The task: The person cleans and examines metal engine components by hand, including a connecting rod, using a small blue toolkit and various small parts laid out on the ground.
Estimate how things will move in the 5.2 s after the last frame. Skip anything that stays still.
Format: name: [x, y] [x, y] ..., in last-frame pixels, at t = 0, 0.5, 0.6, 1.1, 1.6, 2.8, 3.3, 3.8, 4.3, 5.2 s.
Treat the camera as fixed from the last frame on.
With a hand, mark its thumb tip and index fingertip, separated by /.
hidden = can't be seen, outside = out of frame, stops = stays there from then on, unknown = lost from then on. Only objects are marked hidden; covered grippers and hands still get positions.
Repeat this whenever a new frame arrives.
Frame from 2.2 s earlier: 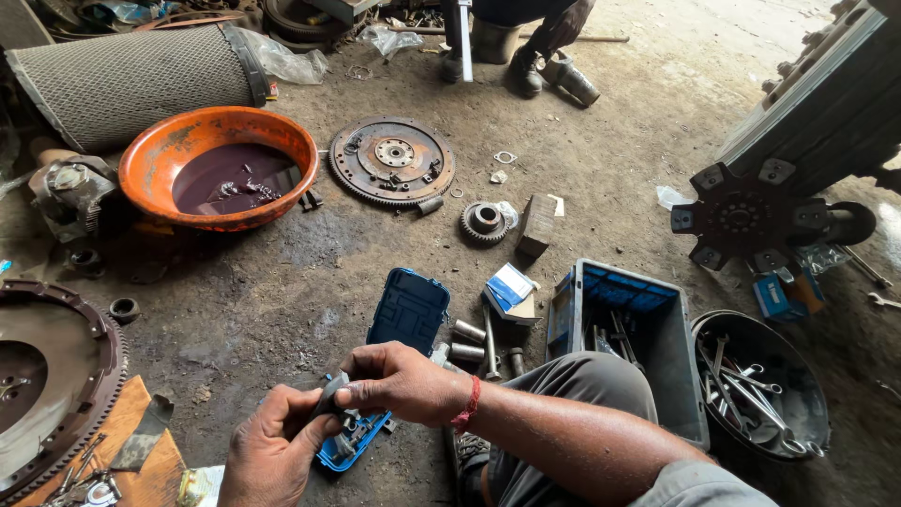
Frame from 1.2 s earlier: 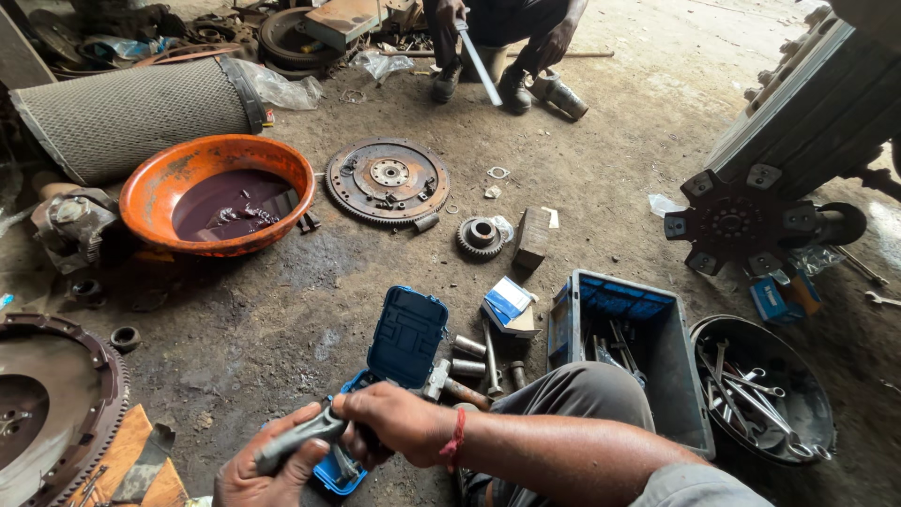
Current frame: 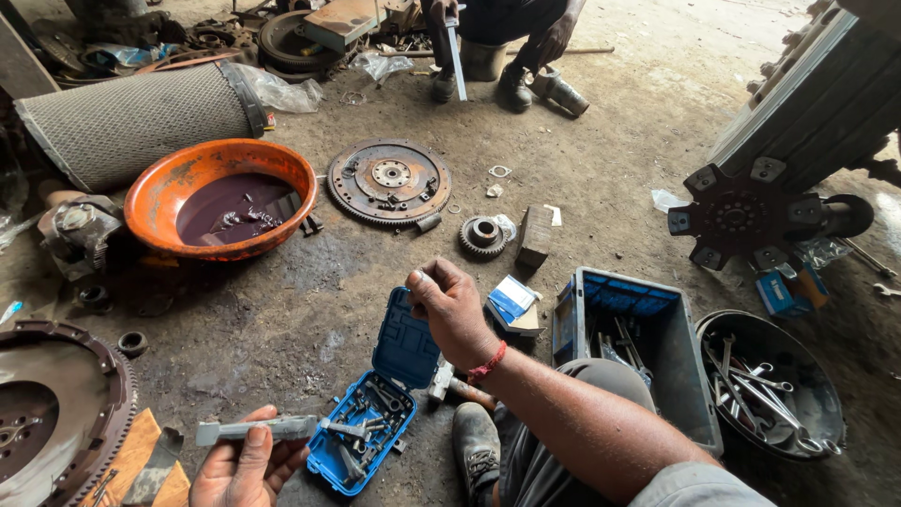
grey metal connecting rod: [259, 430] [233, 415] [231, 414] [219, 412] [218, 398] [18, 440] outside outside outside outside
left hand: [259, 426]/[271, 414] [266, 410]/[261, 395] [252, 414]/[246, 398] [240, 409]/[238, 396] [234, 396]/[237, 386] outside/[21, 451] [2, 481]/[5, 461] [9, 472]/[12, 450] [34, 465]/[34, 449] outside/[20, 451]
right hand: [412, 274]/[415, 289] [418, 273]/[412, 277] [412, 272]/[407, 280] [407, 369]/[413, 367] [379, 417]/[380, 412] [375, 432]/[363, 438] [371, 431]/[370, 431] [373, 419]/[364, 428] [361, 434]/[359, 430] outside

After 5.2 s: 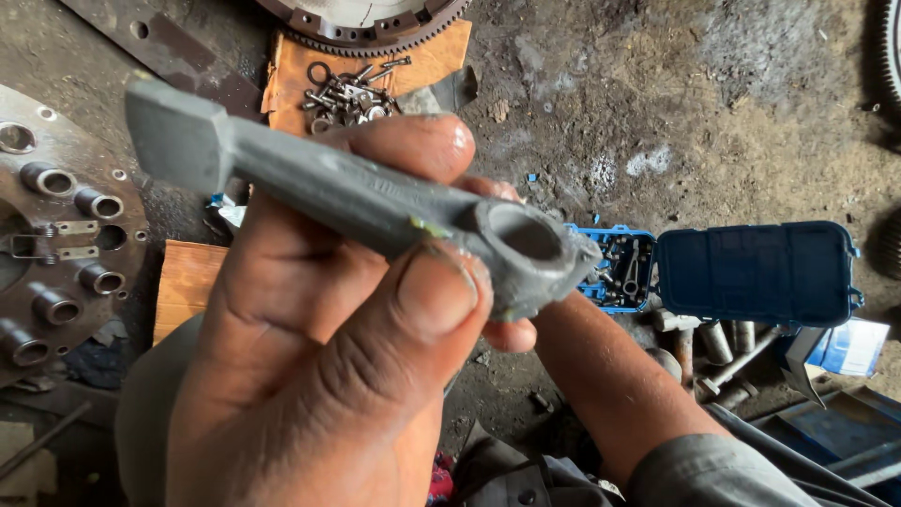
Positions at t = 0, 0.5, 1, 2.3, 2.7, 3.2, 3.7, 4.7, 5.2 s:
grey metal connecting rod: [359, 197] [371, 200] [395, 197] [766, 468] outside outside [692, 464] [699, 449] [712, 504]
left hand: [458, 246]/[448, 149] [463, 256]/[453, 152] [472, 271]/[481, 147] outside/[811, 466] outside outside [738, 491]/[700, 459] [756, 477]/[712, 461] outside/[748, 498]
right hand: [451, 260]/[450, 257] [448, 256]/[451, 255] [482, 234]/[475, 240] outside outside outside outside outside outside

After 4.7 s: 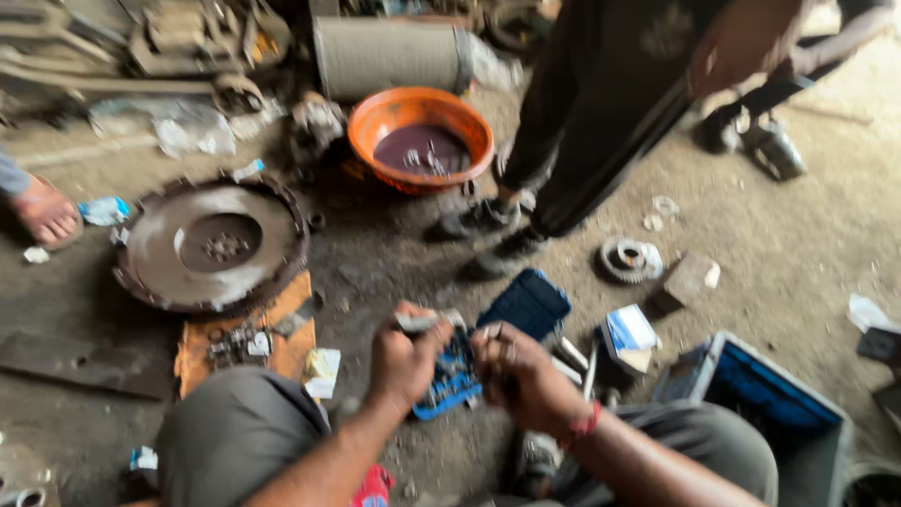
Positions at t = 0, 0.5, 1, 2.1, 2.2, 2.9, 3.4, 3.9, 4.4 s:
grey metal connecting rod: [425, 324] [444, 342] [447, 349] [438, 359] [440, 355] [291, 252] [286, 244] [293, 241] [373, 270]
small steel pin: hidden hidden hidden hidden hidden hidden hidden [387, 349] [507, 315]
left hand: [448, 321]/[436, 328] [459, 357]/[456, 333] [460, 365]/[459, 341] [458, 374]/[456, 363] [454, 368]/[456, 356] [300, 247]/[293, 240] [294, 243]/[291, 239] [304, 237]/[297, 230] [383, 267]/[378, 258]
right hand: [495, 349]/[479, 339] [496, 348]/[490, 330] [481, 365]/[474, 345] [465, 385]/[474, 364] [464, 380]/[474, 349] [392, 387]/[364, 371] [356, 382]/[342, 369] [390, 364]/[384, 350] [502, 312]/[507, 331]

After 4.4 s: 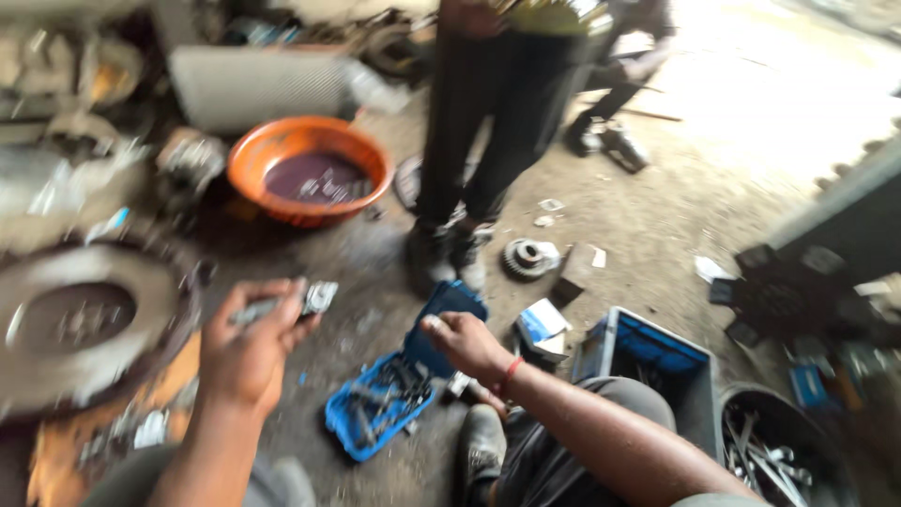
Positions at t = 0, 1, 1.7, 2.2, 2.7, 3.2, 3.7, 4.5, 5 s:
grey metal connecting rod: [282, 304] [342, 334] [375, 357] [374, 355] [371, 358] [381, 351] [398, 351] [395, 349] [380, 346]
small steel pin: [429, 324] [467, 301] [433, 318] [425, 332] [416, 350] [415, 346] [419, 343] [416, 340] [404, 331]
left hand: [292, 299]/[285, 291] [351, 331]/[340, 320] [388, 353]/[382, 345] [391, 357]/[382, 345] [388, 358]/[380, 347] [393, 354]/[384, 340] [404, 350]/[401, 340] [403, 346]/[396, 337] [374, 333]/[367, 338]
right hand: [424, 322]/[432, 338] [463, 307]/[458, 318] [431, 330]/[421, 324] [424, 345]/[418, 332] [423, 354]/[418, 342] [426, 358]/[431, 354] [420, 346]/[436, 351] [417, 353]/[432, 347] [413, 378]/[407, 322]

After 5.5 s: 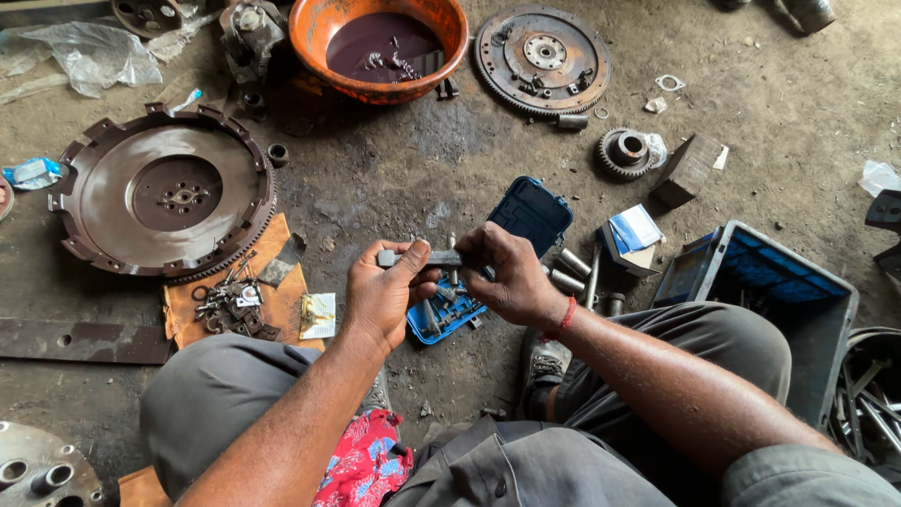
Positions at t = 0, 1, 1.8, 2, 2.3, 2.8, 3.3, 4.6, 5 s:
left hand: [420, 244]/[416, 251] [409, 204]/[371, 195] [349, 183]/[339, 181] [351, 184]/[342, 181] [362, 186]/[350, 183] [367, 192]/[351, 186] [398, 230]/[392, 219] [384, 222]/[369, 211] [387, 217]/[371, 204]
right hand: [464, 274]/[462, 251] [417, 267]/[427, 258] [441, 295]/[447, 292] [489, 264]/[494, 263] [486, 282]/[490, 281] [429, 287]/[429, 286] [384, 273]/[380, 272] [380, 288]/[376, 284] [473, 268]/[473, 262]

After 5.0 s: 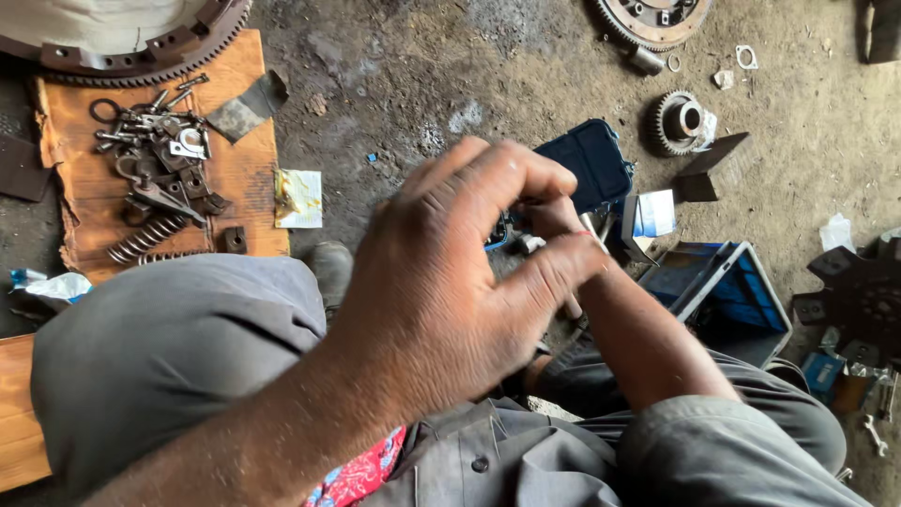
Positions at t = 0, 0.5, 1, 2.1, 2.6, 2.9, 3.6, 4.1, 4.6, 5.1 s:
grey metal connecting rod: hidden hidden hidden [589, 297] [532, 264] [520, 263] [564, 280] [577, 290] [558, 274] [574, 291]
dark metal eye bolt: hidden hidden hidden [692, 340] [706, 294] [688, 298] [619, 306] [642, 329] [608, 304] [631, 330]
left hand: [588, 253]/[553, 199] [584, 201]/[558, 168] [567, 181]/[539, 153] [599, 262]/[625, 262] [544, 233]/[559, 237] [532, 250]/[549, 234] [563, 294]/[572, 236] [566, 302]/[584, 249] [564, 290]/[562, 246] [584, 303]/[568, 265]
right hand: [502, 200]/[501, 189] [484, 228]/[486, 221] [486, 223]/[490, 221] [714, 348]/[697, 323] [831, 240]/[694, 265] [747, 281]/[673, 256] [635, 311]/[620, 286] [629, 342]/[642, 319] [608, 326]/[609, 284] [594, 347]/[641, 319]

